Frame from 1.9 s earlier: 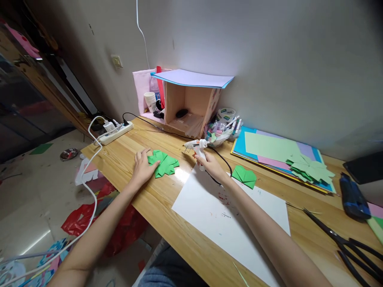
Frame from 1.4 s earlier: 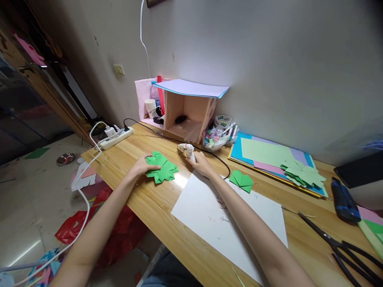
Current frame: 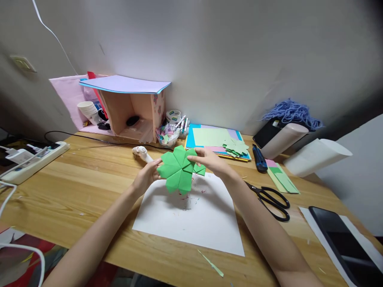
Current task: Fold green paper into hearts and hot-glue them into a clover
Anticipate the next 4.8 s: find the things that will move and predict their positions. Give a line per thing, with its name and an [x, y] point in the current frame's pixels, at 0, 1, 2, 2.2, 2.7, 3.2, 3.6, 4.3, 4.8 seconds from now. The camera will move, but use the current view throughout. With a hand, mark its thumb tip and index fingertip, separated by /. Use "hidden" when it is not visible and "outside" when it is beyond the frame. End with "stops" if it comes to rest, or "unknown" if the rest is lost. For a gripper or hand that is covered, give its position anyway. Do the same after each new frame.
green paper clover: [178, 169] [170, 169] [170, 166] [171, 165] [172, 167] [169, 171] [168, 170] [167, 171] [165, 164]
folded green paper heart: [199, 168] [195, 156] [184, 160] [184, 160] [184, 160] [180, 163] [177, 162] [176, 161] hidden
left hand: [162, 163]/[171, 159] [169, 165]/[167, 165] [165, 163]/[165, 161] [166, 164]/[165, 160] [168, 165]/[168, 159] [170, 171]/[169, 163] [169, 169]/[169, 162] [168, 168]/[171, 162] [167, 168]/[162, 158]
right hand: [187, 157]/[188, 159] [196, 160]/[202, 157] [179, 161]/[184, 152] [180, 160]/[185, 151] [181, 159]/[186, 151] [176, 164]/[182, 154] [176, 176]/[178, 155] [179, 175]/[185, 165] [177, 168]/[183, 157]

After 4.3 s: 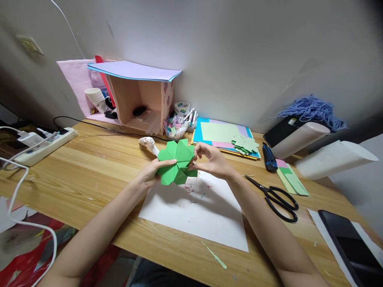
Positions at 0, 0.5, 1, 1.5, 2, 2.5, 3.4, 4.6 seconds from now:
green paper clover: [176, 163] [174, 156] [178, 161] [178, 160] [178, 160] [178, 161] [176, 160] [127, 181]
left hand: [177, 160]/[179, 155] [177, 160]/[171, 149] [180, 166]/[175, 155] [180, 164]/[175, 155] [181, 166]/[178, 155] [181, 164]/[177, 154] [178, 161]/[175, 153] [123, 180]/[127, 176]
right hand: [189, 167]/[196, 159] [187, 161]/[193, 150] [191, 170]/[185, 162] [190, 171]/[182, 162] [188, 167]/[186, 162] [186, 163]/[185, 161] [183, 156]/[182, 156] [149, 154]/[151, 158]

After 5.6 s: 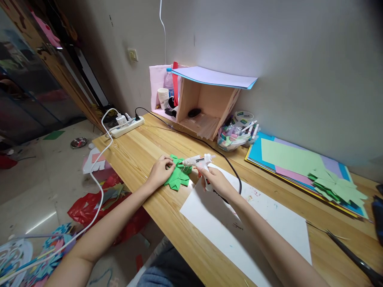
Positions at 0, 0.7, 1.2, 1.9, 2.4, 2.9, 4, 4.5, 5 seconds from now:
green paper clover: [178, 173] [178, 173] [177, 173] [177, 173] [177, 173] [178, 173] [171, 166] stops
white hot glue gun: [200, 163] [200, 163] [200, 162] [204, 162] [206, 160] [216, 155] [211, 158] [202, 164] [203, 166]
left hand: [175, 165]/[175, 167] [175, 165]/[176, 168] [176, 165]/[176, 168] [178, 165]/[176, 167] [180, 164]/[175, 166] [180, 163]/[177, 166] [176, 174]/[171, 171] [174, 173]/[171, 173] [173, 173]/[172, 175]
right hand: [198, 167]/[200, 179] [197, 167]/[202, 180] [197, 166]/[196, 179] [203, 164]/[198, 177] [204, 162]/[198, 174] [214, 157]/[206, 168] [208, 162]/[203, 173] [200, 170]/[198, 181] [199, 172]/[199, 182]

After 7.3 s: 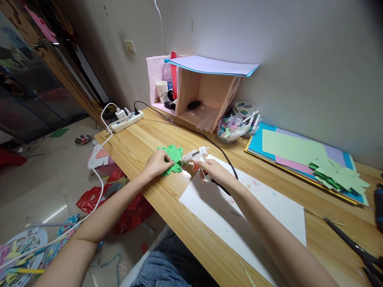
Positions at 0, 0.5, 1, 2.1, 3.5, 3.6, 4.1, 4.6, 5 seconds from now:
green paper clover: [171, 159] [171, 159] [170, 159] [171, 159] [170, 162] [169, 161] [184, 142] stops
white hot glue gun: [197, 156] [198, 156] [197, 155] [197, 155] [212, 143] [215, 142] [230, 146] [218, 151] [218, 150]
left hand: [174, 162]/[171, 164] [174, 163]/[172, 162] [174, 161]/[175, 160] [176, 161]/[174, 161] [170, 159]/[166, 145] [170, 160]/[166, 150] [184, 137]/[185, 138] stops
right hand: [195, 161]/[195, 172] [196, 161]/[194, 172] [196, 160]/[195, 172] [196, 160]/[195, 174] [210, 146]/[201, 154] [215, 145]/[204, 152] [231, 149]/[215, 154] [217, 154]/[207, 162] [218, 153]/[211, 165]

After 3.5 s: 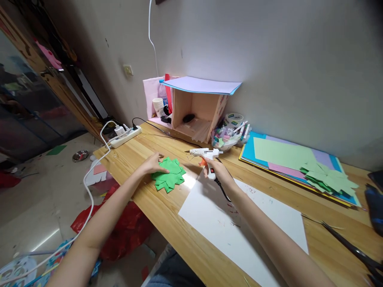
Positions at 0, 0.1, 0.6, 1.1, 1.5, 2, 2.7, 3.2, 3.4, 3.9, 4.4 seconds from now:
green paper clover: [168, 175] [168, 174] [180, 155] [181, 155] [181, 156] [181, 158] [177, 153] [180, 150] stops
white hot glue gun: [206, 155] [209, 153] [223, 156] [213, 161] [213, 161] [214, 160] [218, 158] [208, 164] [207, 164] [208, 164] [205, 166]
left hand: [168, 172]/[164, 158] [168, 172]/[164, 163] [181, 150]/[181, 150] [182, 149]/[182, 150] [181, 150]/[182, 150] [182, 152]/[182, 152] [177, 147]/[177, 149] [178, 145]/[178, 148] stops
right hand: [205, 157]/[197, 165] [209, 156]/[200, 163] [224, 160]/[211, 164] [212, 165]/[204, 173] [213, 164]/[208, 176] [214, 163]/[207, 174] [221, 162]/[212, 170] [207, 168]/[201, 179] [207, 168]/[202, 181] [207, 167]/[200, 176] [204, 170]/[201, 183]

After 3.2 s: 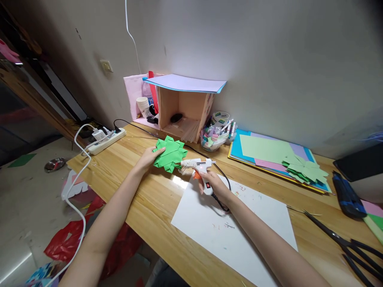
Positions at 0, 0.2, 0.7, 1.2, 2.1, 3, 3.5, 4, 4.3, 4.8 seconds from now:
green paper clover: [169, 154] [171, 154] [172, 156] [170, 154] [166, 149] [165, 146] [168, 145] [173, 148] stops
white hot glue gun: [199, 167] [199, 167] [200, 166] [197, 170] [198, 167] [204, 163] stops
left hand: [167, 148]/[167, 151] [168, 149]/[168, 150] [169, 149]/[169, 150] [167, 148]/[167, 149] [162, 144]/[163, 145] [160, 144]/[160, 144] [166, 148]/[163, 144] [170, 151]/[169, 147] stops
right hand: [199, 171]/[193, 184] [198, 172]/[194, 185] [199, 171]/[192, 180] [196, 174]/[193, 187] [196, 173]/[190, 182] [203, 166]/[198, 177] [205, 165]/[203, 182] [205, 166]/[195, 174] [204, 167]/[195, 176] [203, 167]/[202, 184]

